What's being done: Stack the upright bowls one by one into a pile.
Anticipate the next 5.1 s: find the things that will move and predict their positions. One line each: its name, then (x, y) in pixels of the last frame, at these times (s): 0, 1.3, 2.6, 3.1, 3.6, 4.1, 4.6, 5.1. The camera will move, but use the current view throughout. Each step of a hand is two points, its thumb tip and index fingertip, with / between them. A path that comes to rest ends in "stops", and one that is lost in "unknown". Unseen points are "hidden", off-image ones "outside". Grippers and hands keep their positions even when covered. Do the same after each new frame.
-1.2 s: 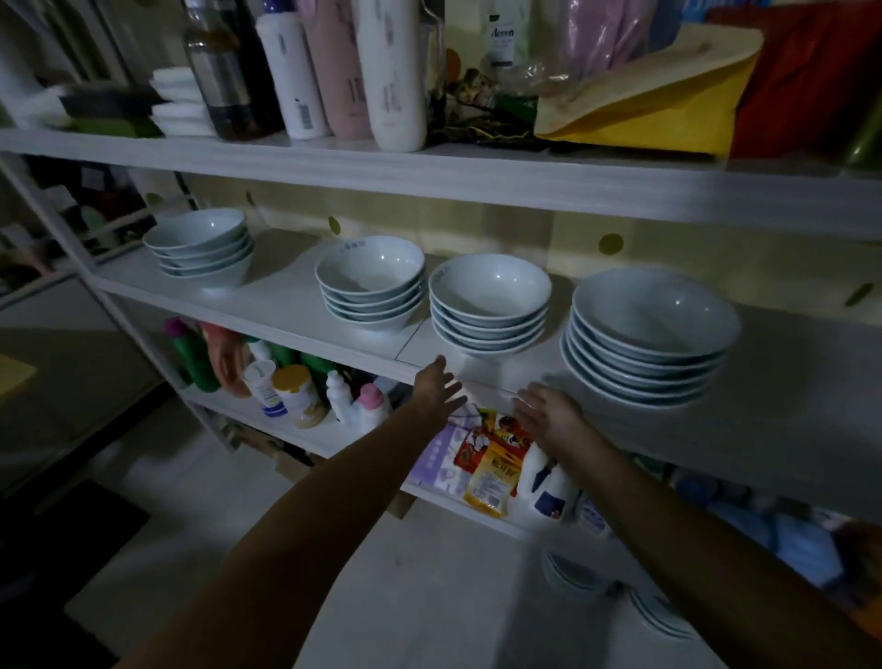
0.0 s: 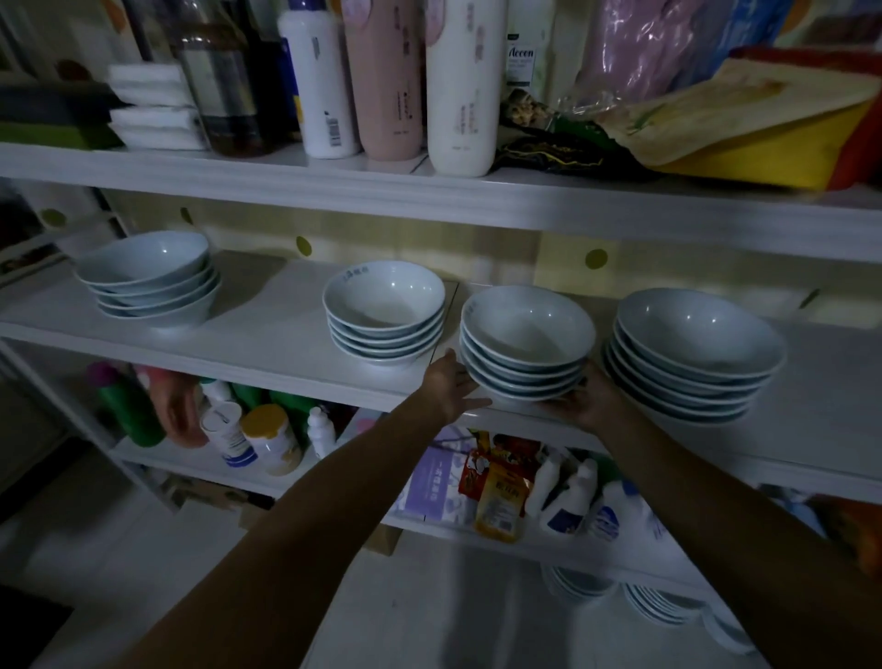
stack of white bowls: (384, 312) (384, 312) (388, 324) (398, 324) stops
stack of white bowls: (152, 279) (152, 279) (152, 279) (152, 279) (152, 279) (152, 279) (157, 275) (208, 293)
left hand: (453, 350)/(472, 372) (310, 290)/(325, 325) (323, 314)/(354, 335) (304, 329)/(326, 358) (151, 321)/(185, 346) (36, 263)/(77, 290) (82, 257)/(124, 278) (133, 280)/(173, 303)
right hand: (566, 354)/(547, 358) (431, 300)/(411, 326) (429, 320)/(410, 338) (432, 360)/(392, 367) (295, 332)/(293, 352) (179, 256)/(203, 283) (171, 259)/(189, 280) (224, 287)/(235, 302)

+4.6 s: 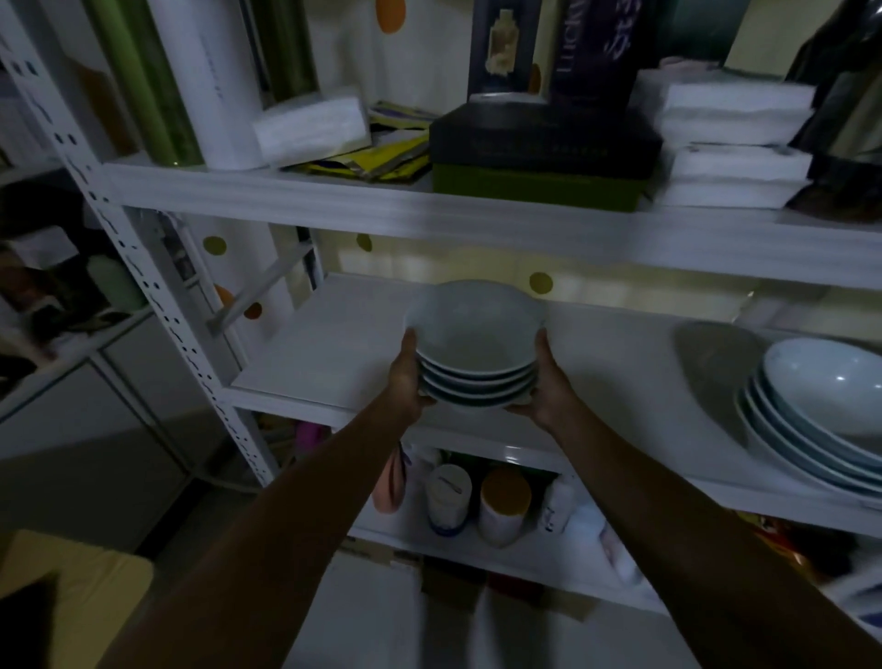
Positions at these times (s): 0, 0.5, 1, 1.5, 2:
stack of white bowls: (475, 342) (575, 373) (675, 389) stops
left hand: (417, 328)/(436, 347) (519, 365)/(526, 384) (633, 382)/(622, 401) (619, 372)/(618, 391) (624, 375)/(586, 392)
right hand: (533, 330)/(512, 348) (644, 375)/(609, 384) (759, 405)/(716, 401) (746, 402)/(713, 395) (756, 405)/(726, 401)

